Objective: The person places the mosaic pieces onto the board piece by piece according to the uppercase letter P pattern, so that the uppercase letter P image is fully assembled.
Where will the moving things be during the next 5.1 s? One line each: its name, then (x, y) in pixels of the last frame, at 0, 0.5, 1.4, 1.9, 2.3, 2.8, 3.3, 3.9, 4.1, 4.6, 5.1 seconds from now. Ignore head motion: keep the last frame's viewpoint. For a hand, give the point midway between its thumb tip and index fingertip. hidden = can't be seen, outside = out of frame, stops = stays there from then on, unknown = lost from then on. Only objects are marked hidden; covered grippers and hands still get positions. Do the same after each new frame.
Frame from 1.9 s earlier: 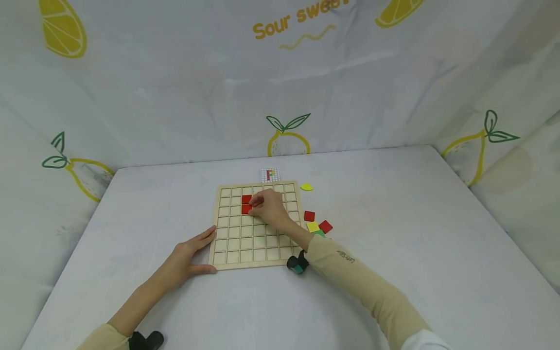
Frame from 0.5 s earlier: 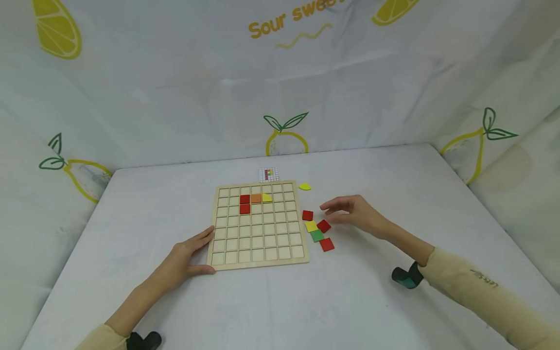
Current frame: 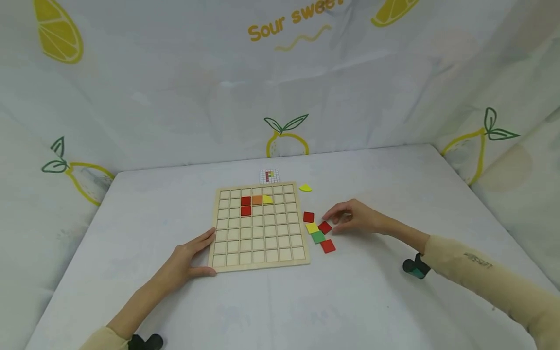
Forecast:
red square tile: (325, 227) (325, 228) (330, 222) (330, 216) (321, 215) (294, 215) (267, 218) (254, 219) (252, 220) (250, 221) (247, 221)
right hand: (334, 226) (334, 228) (336, 223) (338, 217) (329, 215) (302, 216) (274, 218) (261, 221) stops

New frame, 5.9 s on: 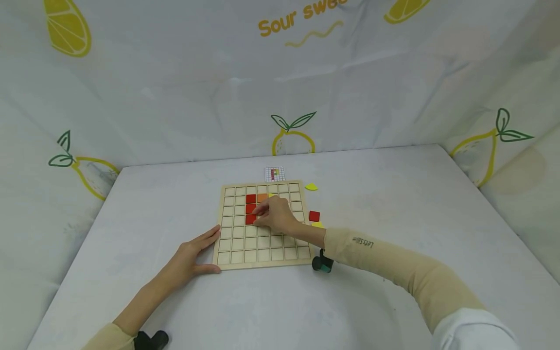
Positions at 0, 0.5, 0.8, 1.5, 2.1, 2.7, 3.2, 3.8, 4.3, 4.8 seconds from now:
red square tile: (334, 246) (334, 246) (334, 246) (334, 246) (334, 246) (333, 247) (334, 255) (335, 255) (334, 245) (315, 234)
right hand: (260, 221) (261, 220) (260, 221) (301, 213) (341, 219) (341, 240) (342, 248) (343, 258) (342, 248) (324, 237)

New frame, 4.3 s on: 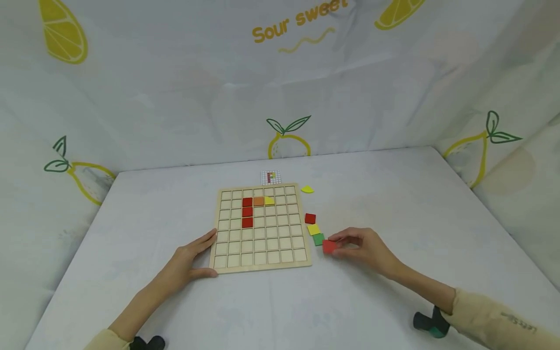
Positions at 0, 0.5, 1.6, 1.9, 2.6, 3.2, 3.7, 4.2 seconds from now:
red square tile: (330, 247) (311, 235) (264, 230) (256, 233) (251, 234) stops
right hand: (337, 249) (320, 239) (271, 231) (262, 234) (258, 234) (255, 234) (289, 220) (319, 210)

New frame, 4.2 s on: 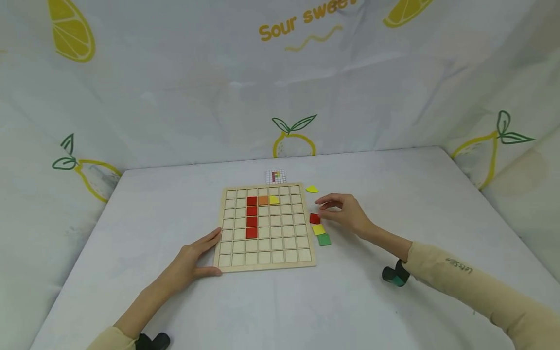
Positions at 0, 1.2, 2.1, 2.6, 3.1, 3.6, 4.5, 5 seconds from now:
red square tile: (315, 219) (313, 215) (314, 213) (320, 212) (315, 224) (300, 232) (263, 244) (254, 245)
right hand: (325, 210) (325, 210) (323, 214) (329, 214) (323, 227) (310, 236) (271, 246) (262, 247)

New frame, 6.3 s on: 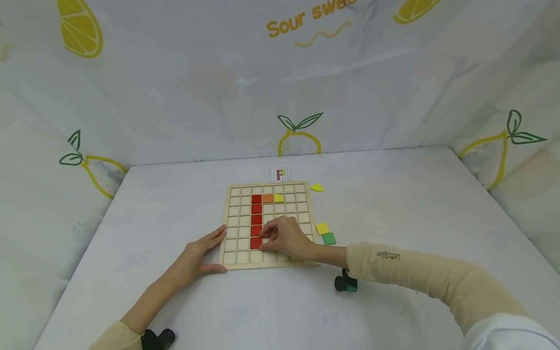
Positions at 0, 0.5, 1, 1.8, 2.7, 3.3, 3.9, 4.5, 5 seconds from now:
green square tile: (329, 238) (329, 238) (329, 238) (328, 243) (327, 244) (329, 242) (311, 227) (281, 220) (271, 219)
right hand: (266, 245) (304, 229) (338, 221) (335, 231) (337, 248) (339, 243) (321, 230) (290, 222) (279, 220)

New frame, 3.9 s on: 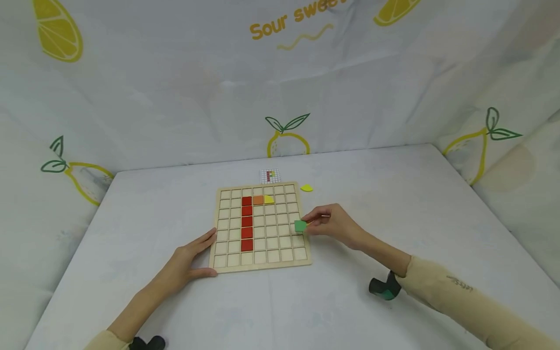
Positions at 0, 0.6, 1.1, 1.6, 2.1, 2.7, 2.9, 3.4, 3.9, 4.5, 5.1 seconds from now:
green square tile: (300, 227) (271, 221) (261, 220) stops
right hand: (310, 229) (280, 222) (269, 221) (267, 220) (269, 219) (321, 209) (330, 217) (324, 213) (309, 187) (313, 182) (314, 179)

